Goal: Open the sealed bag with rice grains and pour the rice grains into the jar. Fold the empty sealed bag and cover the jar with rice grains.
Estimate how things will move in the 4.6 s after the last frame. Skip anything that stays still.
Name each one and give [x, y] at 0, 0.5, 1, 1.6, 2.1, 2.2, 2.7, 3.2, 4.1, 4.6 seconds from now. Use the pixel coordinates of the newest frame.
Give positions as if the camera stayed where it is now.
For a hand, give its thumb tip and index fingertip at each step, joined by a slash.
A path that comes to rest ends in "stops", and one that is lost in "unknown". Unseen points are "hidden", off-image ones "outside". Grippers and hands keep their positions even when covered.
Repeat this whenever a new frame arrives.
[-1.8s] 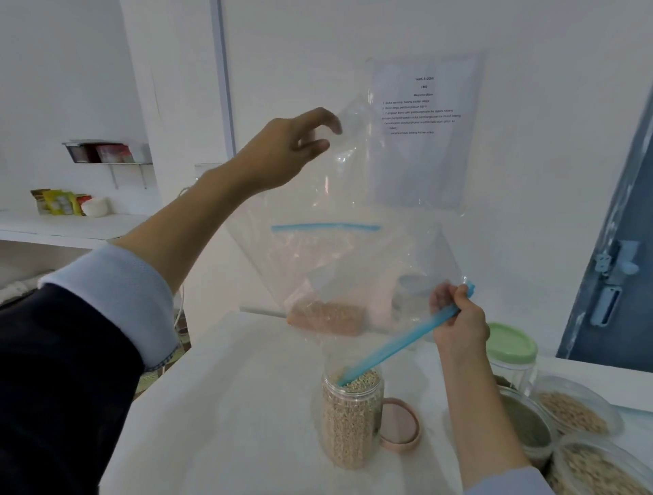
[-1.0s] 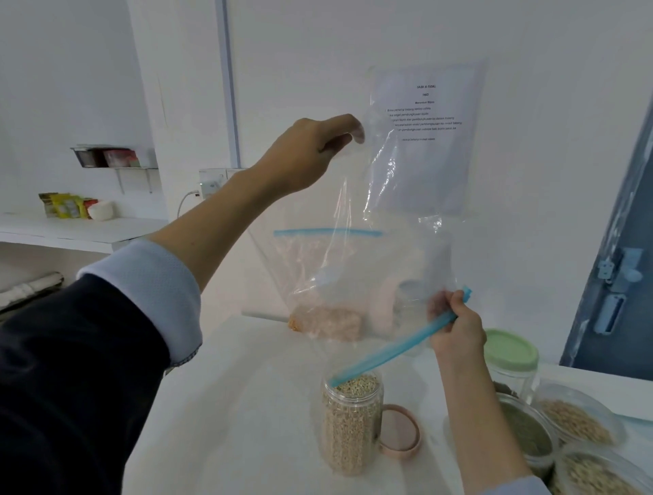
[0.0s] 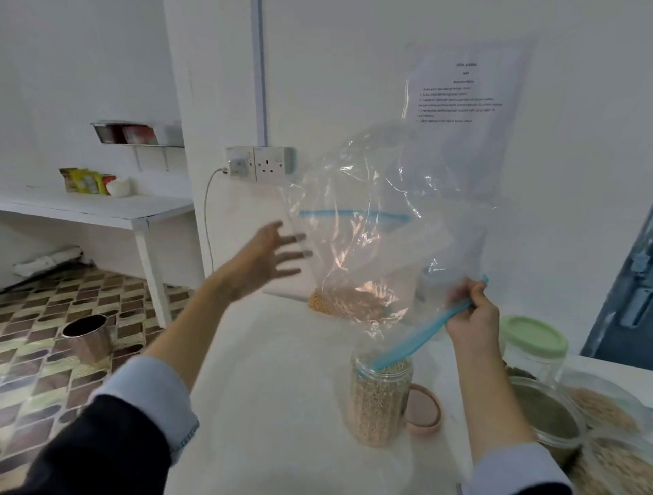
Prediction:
empty clear zip bag with blue seal: [386, 240] [419, 282] [420, 287] [416, 290] [418, 287] [421, 284] [433, 287] [469, 254] outside outside
left hand: [291, 226]/[286, 220] [364, 303]/[361, 304] [369, 326]/[362, 311] [373, 321]/[356, 310] [363, 305]/[350, 291] [357, 302]/[335, 272] [359, 293]/[359, 277] [388, 248]/[398, 234] outside outside
right hand: [476, 278]/[474, 278] [478, 271]/[480, 269] [481, 271]/[486, 266] [481, 273]/[487, 270] [486, 279]/[490, 275] [491, 279]/[488, 275] [501, 301]/[506, 270] [588, 278]/[577, 266] outside outside

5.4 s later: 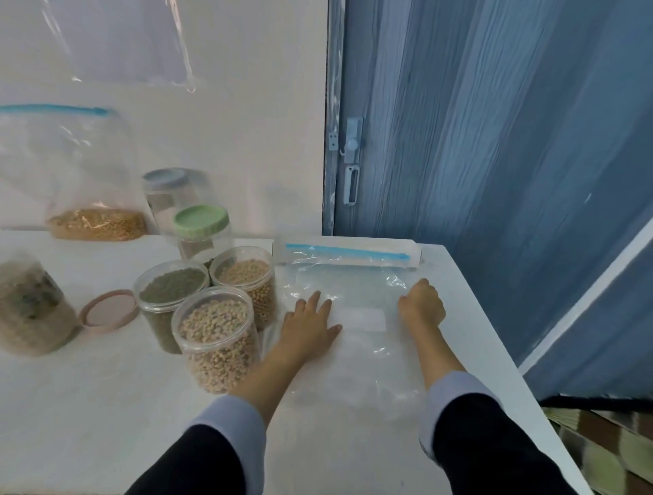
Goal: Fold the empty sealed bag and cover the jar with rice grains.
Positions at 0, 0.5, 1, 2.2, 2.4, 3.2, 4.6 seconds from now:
empty clear zip bag with blue seal: [352, 329] [351, 335] [341, 341] [341, 341] [341, 341] hidden hidden
long white cardboard box: [347, 252] [345, 250] [355, 230] [366, 257] stops
clear jar of pale rice grains: [29, 308] [29, 308] [29, 308] [29, 308] [29, 308] [21, 306] outside
pink jar lid: [109, 310] [109, 310] [109, 310] [109, 310] [108, 310] [106, 308] outside
left hand: [338, 323]/[327, 295] [343, 335]/[333, 287] [349, 308]/[331, 277] [281, 190]/[286, 195] [170, 153]/[179, 161] outside/[8, 243] outside/[3, 253]
right hand: [408, 298]/[420, 290] [368, 254]/[360, 236] [369, 234]/[363, 230] [298, 208]/[292, 197] [209, 182]/[200, 172] [79, 306]/[106, 269] outside

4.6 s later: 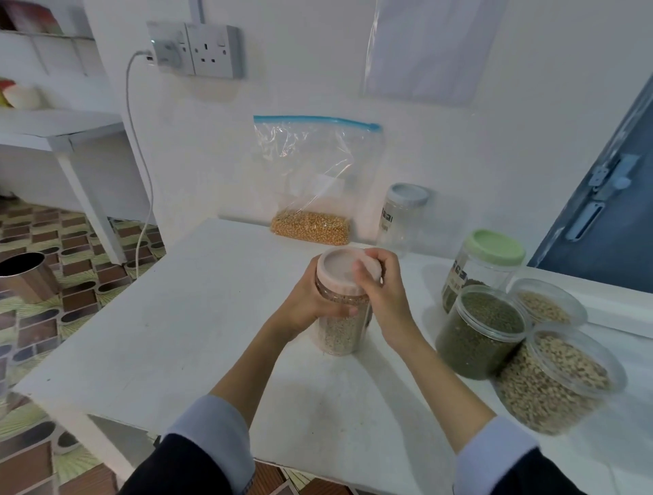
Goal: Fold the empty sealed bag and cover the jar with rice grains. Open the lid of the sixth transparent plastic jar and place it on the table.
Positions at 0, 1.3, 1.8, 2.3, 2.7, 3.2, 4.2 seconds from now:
clear jar of pale rice grains: [343, 314] [424, 292] [424, 282] stops
pink jar lid: [348, 269] [424, 243] [431, 248] stops
empty clear plastic jar with label: [402, 223] [402, 223] [397, 218] [376, 233] [325, 261] [289, 287] [287, 299]
grey-blue jar lid: [408, 194] [408, 194] [400, 191] [377, 198] [320, 223] [287, 243] [280, 254]
left hand: [359, 315]/[346, 259] [440, 294]/[421, 242] [375, 230]/[368, 209] [364, 235]/[349, 216] [346, 252]/[318, 216] [312, 276]/[281, 239] [300, 295]/[281, 249]
right hand: [348, 263]/[362, 250] [401, 247]/[424, 228] [385, 202]/[405, 188] [360, 209]/[386, 184] [298, 228]/[324, 204] [264, 256]/[291, 222] [256, 261]/[280, 216]

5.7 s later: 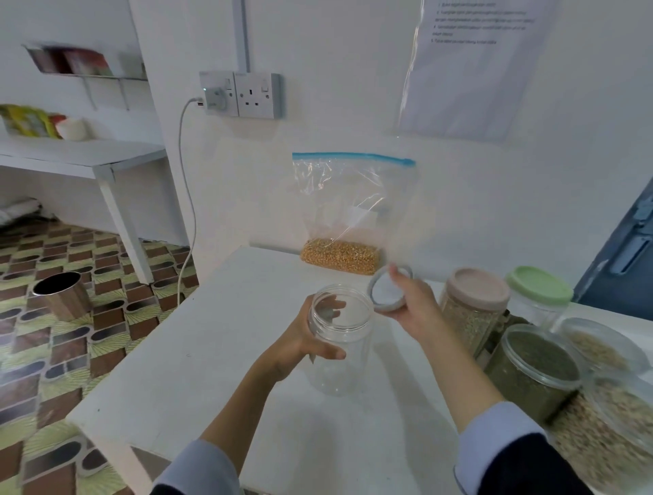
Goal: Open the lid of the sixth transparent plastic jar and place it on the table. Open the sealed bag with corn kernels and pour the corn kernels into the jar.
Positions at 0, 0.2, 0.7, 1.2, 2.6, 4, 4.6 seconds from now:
empty clear plastic jar with label: [339, 344] [342, 340] [349, 324] stops
grey-blue jar lid: [389, 288] [387, 329] [381, 352] stops
zip bag of corn kernels: [348, 214] [348, 214] [348, 214] [346, 214] [315, 243] stops
left hand: [349, 358]/[339, 300] [356, 355]/[336, 299] [330, 324]/[313, 277] [298, 176]/[292, 169] [348, 150]/[347, 149] [294, 164]/[292, 166] [308, 154]/[303, 152]
right hand: [384, 264]/[382, 270] [380, 326]/[388, 319] [385, 319]/[389, 308] [402, 193]/[401, 189] [385, 164]/[384, 160] [385, 165]/[382, 161] [318, 156]/[324, 163]

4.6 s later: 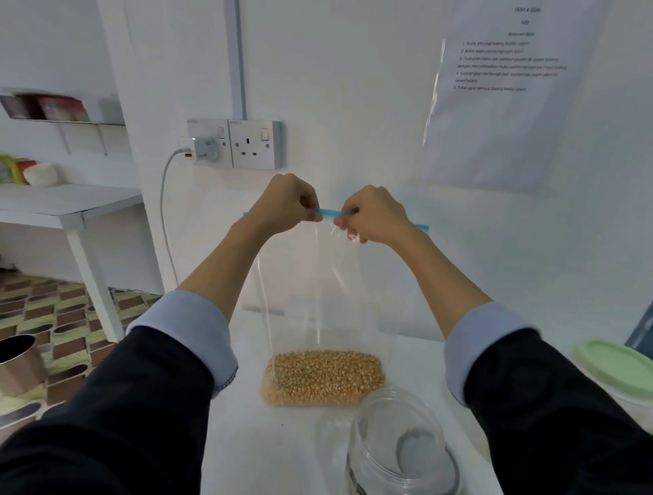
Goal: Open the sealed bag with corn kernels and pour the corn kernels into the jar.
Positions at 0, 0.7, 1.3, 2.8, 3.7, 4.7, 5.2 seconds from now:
zip bag of corn kernels: [326, 311] [319, 305] [317, 311] [327, 278] [329, 233] [373, 214] [392, 236]
left hand: [322, 213]/[316, 211] [329, 202]/[320, 222] [285, 240]/[286, 238] [261, 282]/[269, 299] [247, 270]/[286, 267] [236, 196]/[236, 192] [209, 166]/[215, 158]
right hand: [335, 216]/[342, 223] [328, 221]/[328, 225] [366, 230]/[370, 231] [308, 172]/[310, 172] [338, 106]/[333, 118] [435, 87]/[431, 92] [490, 92]/[511, 101]

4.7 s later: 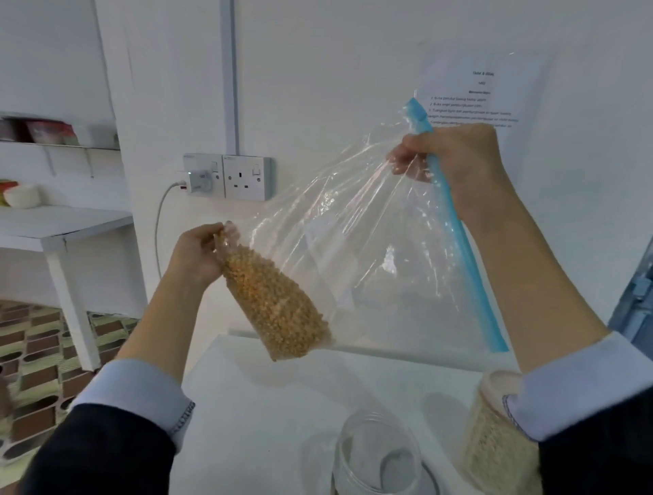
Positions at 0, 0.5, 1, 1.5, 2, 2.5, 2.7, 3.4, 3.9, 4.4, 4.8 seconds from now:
zip bag of corn kernels: [352, 250] [356, 265] [337, 275] [317, 275] [291, 295] [265, 297] [261, 297] [259, 314] [261, 310] stops
left hand: [230, 229]/[229, 225] [207, 203]/[212, 197] [187, 200]/[195, 199] [135, 185]/[145, 192] [116, 174]/[104, 180] [93, 169]/[89, 175] [91, 155]/[91, 158] [90, 129]/[84, 144] [95, 117]/[76, 126] [98, 96]/[79, 115] [103, 98]/[75, 112]
right hand: [403, 144]/[399, 149] [443, 157]/[455, 169] [420, 159]/[423, 165] [440, 145]/[448, 152] [435, 168]/[430, 180] [418, 188]/[406, 196] [421, 207]/[409, 212] [442, 238]/[430, 243] [447, 249]/[441, 252] [446, 254]/[437, 253] [441, 257]/[432, 256]

